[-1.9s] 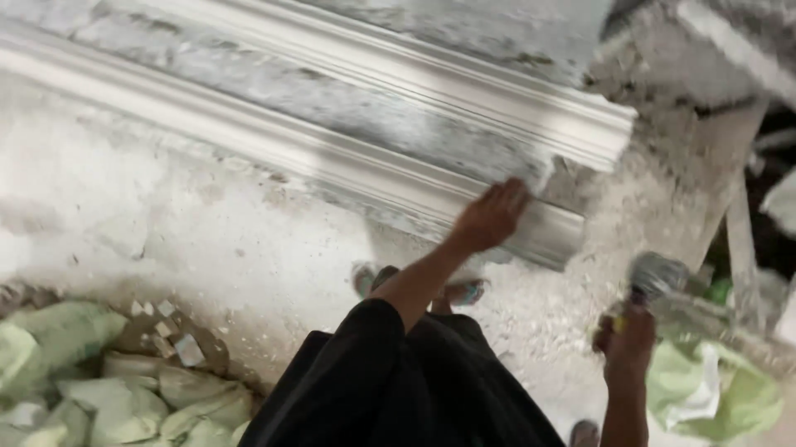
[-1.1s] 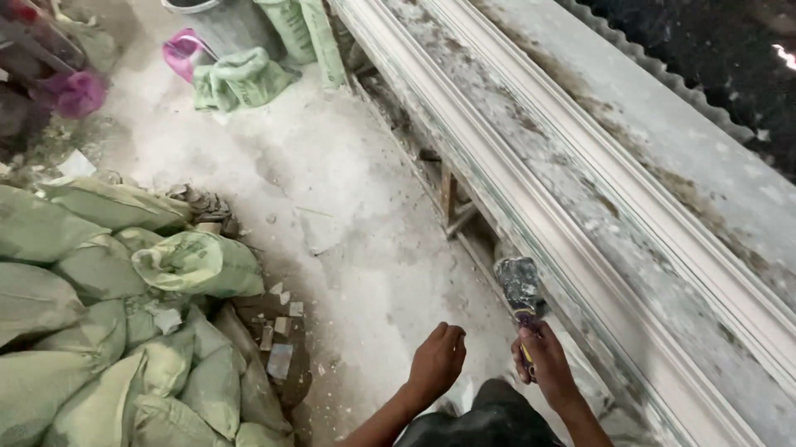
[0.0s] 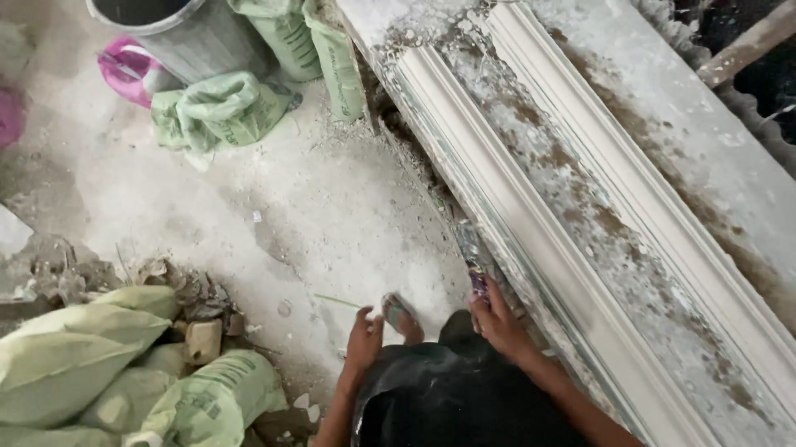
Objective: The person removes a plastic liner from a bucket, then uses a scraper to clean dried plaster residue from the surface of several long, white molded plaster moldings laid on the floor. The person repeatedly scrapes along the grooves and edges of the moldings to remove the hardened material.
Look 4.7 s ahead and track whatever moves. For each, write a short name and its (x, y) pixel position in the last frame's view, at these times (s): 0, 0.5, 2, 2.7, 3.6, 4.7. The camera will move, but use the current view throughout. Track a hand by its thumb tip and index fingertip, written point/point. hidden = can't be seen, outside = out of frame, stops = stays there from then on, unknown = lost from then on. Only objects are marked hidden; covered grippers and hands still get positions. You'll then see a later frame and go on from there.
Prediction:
metal scraper with purple and yellow handle: (474, 263) (389, 145) (366, 87) (375, 96) (378, 102) (376, 77)
left hand: (380, 317)/(371, 308) (396, 159)/(408, 165) (341, 97)/(354, 86) (351, 109)/(369, 96) (352, 112)/(359, 109) (354, 87)/(369, 77)
right hand: (472, 298)/(474, 275) (424, 195)/(422, 176) (405, 94)/(411, 100) (406, 74)/(409, 90) (409, 83)/(418, 97) (412, 87)/(420, 86)

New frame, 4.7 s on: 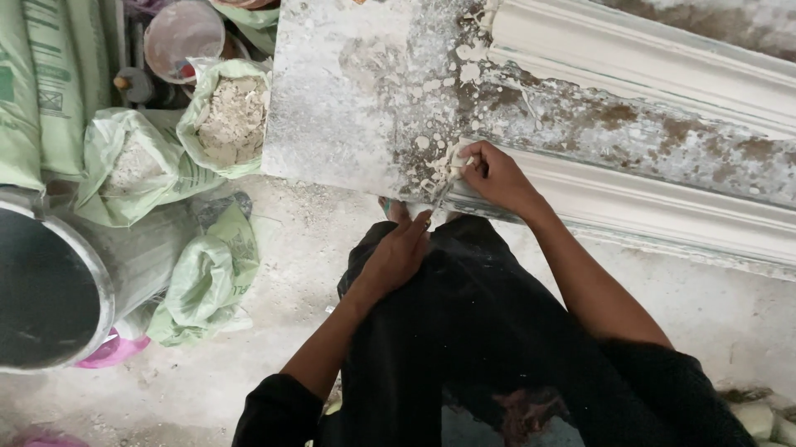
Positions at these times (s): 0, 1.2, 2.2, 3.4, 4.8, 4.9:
metal scraper with purple and yellow handle: (435, 205) (440, 193) (448, 182) (449, 185) (439, 151) (432, 157)
left hand: (426, 237)/(428, 211) (434, 219)/(434, 201) (440, 195)/(435, 197) (437, 211)/(429, 201) (431, 157)/(423, 157) (414, 185)/(420, 162)
right hand: (463, 170)/(464, 159) (467, 169)/(466, 158) (474, 181)/(475, 176) (477, 186)/(481, 181) stops

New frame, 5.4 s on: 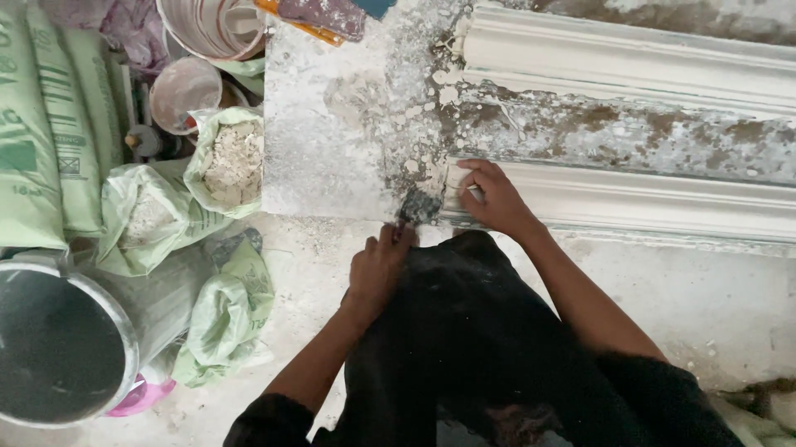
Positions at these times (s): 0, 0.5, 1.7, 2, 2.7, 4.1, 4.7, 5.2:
metal scraper with purple and yellow handle: (410, 217) (422, 189) (287, 170) (275, 179) (254, 186) (462, 110) (433, 102) (432, 103)
left hand: (407, 260)/(410, 227) (412, 233)/(420, 192) (293, 186)/(295, 185) (278, 201)/(249, 185) (263, 204)/(272, 196) (454, 151)/(448, 129) (430, 125)/(428, 123) (427, 138)/(418, 125)
right hand: (463, 195)/(468, 192) (466, 194)/(469, 190) (460, 185)/(462, 185) (462, 185)/(467, 183) (472, 183)/(468, 169) (503, 96)/(512, 54) (460, 91)/(451, 60) (467, 62)/(449, 57)

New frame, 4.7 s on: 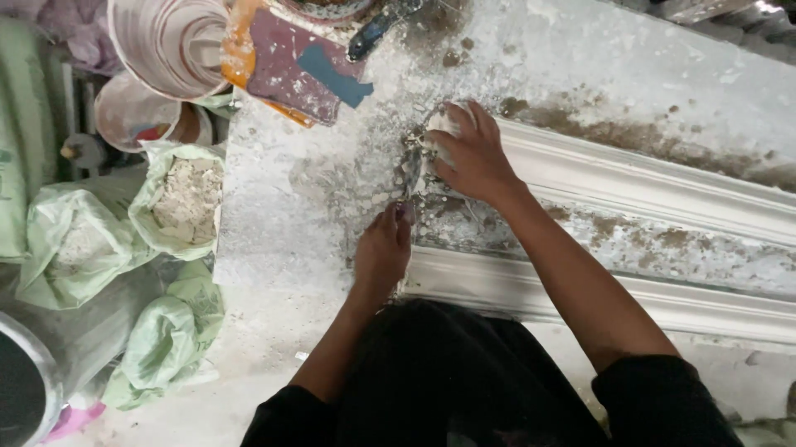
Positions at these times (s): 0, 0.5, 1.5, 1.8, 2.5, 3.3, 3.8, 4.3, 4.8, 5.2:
metal scraper with purple and yellow handle: (409, 189) (407, 184) (419, 181) (429, 177) (433, 166) (425, 152) (402, 172) (379, 192) (407, 158) (405, 148)
left hand: (405, 214)/(402, 206) (401, 221)/(392, 203) (411, 212)/(403, 196) (424, 208)/(418, 199) (419, 199)/(418, 188) (427, 171)/(420, 170) (429, 112)/(421, 110) (363, 224)/(372, 200) (394, 195)/(406, 164) (391, 176)/(405, 151)
right hand: (437, 168)/(430, 135) (446, 146)/(429, 139) (454, 155)/(454, 151) (455, 146)/(453, 132) (459, 141)/(461, 133) (470, 151)/(470, 147) (469, 149)/(468, 142) stops

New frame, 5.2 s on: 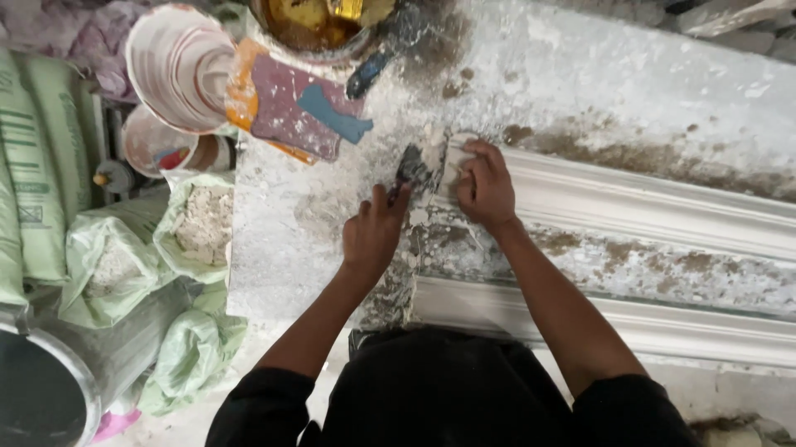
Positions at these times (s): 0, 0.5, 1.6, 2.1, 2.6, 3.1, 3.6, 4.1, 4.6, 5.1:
metal scraper with purple and yellow handle: (407, 178) (422, 117) outside (524, 15) (440, 12) (435, 15) (463, 103) (552, 192) (571, 203) (551, 222)
left hand: (394, 205)/(407, 181) (404, 146)/(418, 121) (451, 5)/outside (499, 40)/(501, 37) (442, 26)/(430, 22) (433, 16)/(423, 2) (453, 131)/(447, 111) (558, 224)/(554, 201) (556, 217)/(553, 188) (529, 234)/(527, 222)
right hand: (472, 174)/(469, 172) (496, 209)/(493, 187) (527, 228)/(545, 210) (522, 233)/(539, 216) (518, 233)/(538, 213) (518, 229)/(536, 211) (520, 227)/(539, 208) (563, 234)/(557, 207) (601, 211)/(575, 199) (571, 227)/(553, 221)

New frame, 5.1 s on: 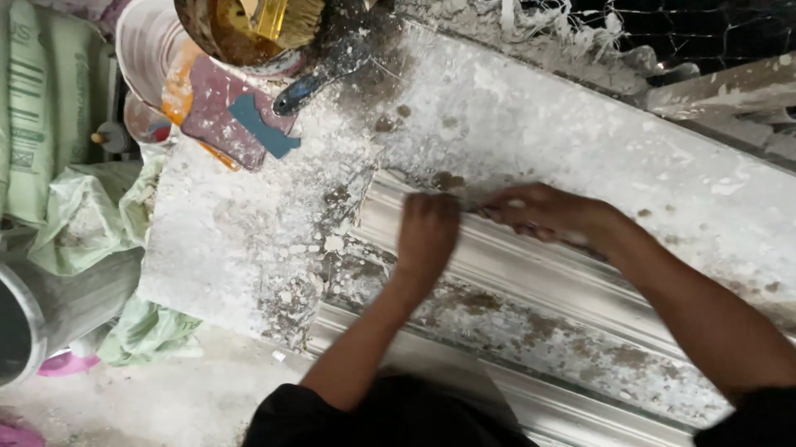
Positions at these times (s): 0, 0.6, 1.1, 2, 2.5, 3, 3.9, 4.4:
metal scraper with purple and yellow handle: (479, 210) (425, 190) (448, 196) (457, 212) (313, 166) (478, 200) (633, 206) (660, 209)
left hand: (449, 218)/(449, 205) (391, 191)/(391, 186) (439, 204)/(462, 210) (442, 214)/(440, 207) (294, 160)/(314, 154) (465, 200)/(463, 191) (622, 210)/(607, 201) (651, 211)/(649, 198)
right hand: (494, 218)/(485, 212) (436, 200)/(424, 189) (464, 219)/(434, 238) (536, 317)/(622, 319) (527, 313)/(611, 309) (523, 301)/(606, 297) (689, 348)/(747, 343) (726, 375)/(762, 371)

